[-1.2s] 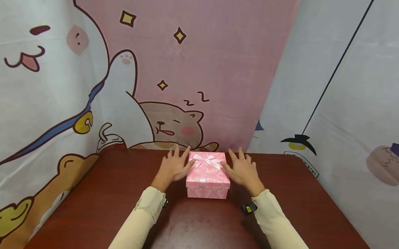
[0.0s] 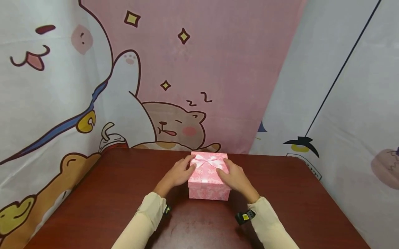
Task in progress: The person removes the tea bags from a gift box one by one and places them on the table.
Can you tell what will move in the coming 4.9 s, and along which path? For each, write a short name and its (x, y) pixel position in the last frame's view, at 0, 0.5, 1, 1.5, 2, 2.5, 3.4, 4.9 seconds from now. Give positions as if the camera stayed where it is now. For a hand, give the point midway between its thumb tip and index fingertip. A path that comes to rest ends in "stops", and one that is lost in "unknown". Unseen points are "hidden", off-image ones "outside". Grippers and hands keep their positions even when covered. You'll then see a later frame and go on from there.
pink gift box lid with bow: (209, 169) (209, 160) (196, 155) (170, 154) (159, 164) (159, 172) (158, 177) (158, 177)
left hand: (200, 161) (199, 152) (186, 145) (159, 143) (147, 153) (147, 166) (154, 158) (203, 158)
right hand: (225, 164) (227, 156) (213, 150) (187, 149) (174, 160) (169, 175) (167, 165) (213, 157)

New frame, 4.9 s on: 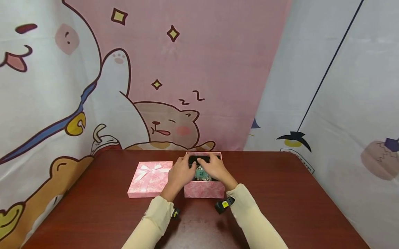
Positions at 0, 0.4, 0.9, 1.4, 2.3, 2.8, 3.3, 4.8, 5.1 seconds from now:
teal and black tea bag: (201, 174) (201, 174) (200, 175) (200, 170) (205, 167) (213, 160) (224, 156) (236, 178) (236, 179)
right hand: (207, 156) (207, 160) (206, 163) (205, 171) (212, 156) (224, 155) (234, 154) (243, 175) (243, 176)

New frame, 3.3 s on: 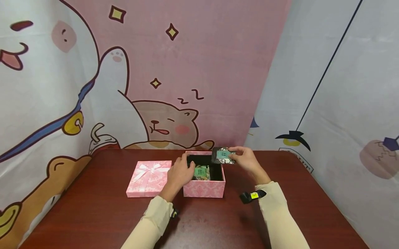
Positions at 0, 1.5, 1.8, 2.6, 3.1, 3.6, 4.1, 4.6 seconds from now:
teal and black tea bag: (223, 156) (236, 177) (236, 178) stops
right hand: (234, 153) (242, 174) (243, 176) (249, 172) (245, 161) (229, 155) (212, 157) (206, 160)

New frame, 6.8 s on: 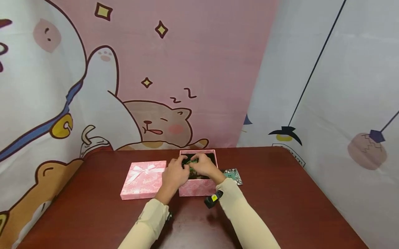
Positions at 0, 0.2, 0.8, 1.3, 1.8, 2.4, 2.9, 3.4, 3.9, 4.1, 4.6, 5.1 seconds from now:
green and black tea bag: (193, 167) (192, 166) (201, 161) (224, 159) (243, 169) (254, 178) (255, 179) (252, 179) stops
right hand: (196, 163) (195, 164) (209, 157) (233, 154) (254, 163) (266, 172) (267, 174) (265, 172) (265, 170) (257, 166) (220, 160) (203, 164)

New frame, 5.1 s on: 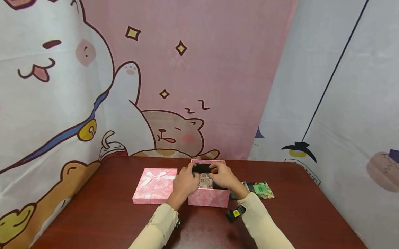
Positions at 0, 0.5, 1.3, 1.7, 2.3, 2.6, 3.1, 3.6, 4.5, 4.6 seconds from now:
peach and black tea bag: (205, 181) (203, 180) (203, 177) (202, 173) (203, 174) (207, 173) (217, 167) (240, 164) (278, 178) (279, 179)
right hand: (213, 172) (207, 178) (207, 175) (205, 176) (208, 173) (215, 169) (230, 164) (254, 161) (293, 175) (296, 177)

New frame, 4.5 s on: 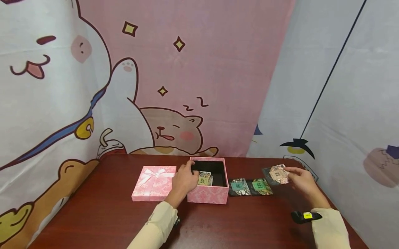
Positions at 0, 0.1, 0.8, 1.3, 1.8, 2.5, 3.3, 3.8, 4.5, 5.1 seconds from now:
peach and black tea bag: (277, 175) (278, 176) (282, 183) stops
right hand: (292, 172) (294, 174) (297, 181) (298, 182) (293, 177) (252, 162) (215, 160) (211, 165) (209, 169) (209, 169)

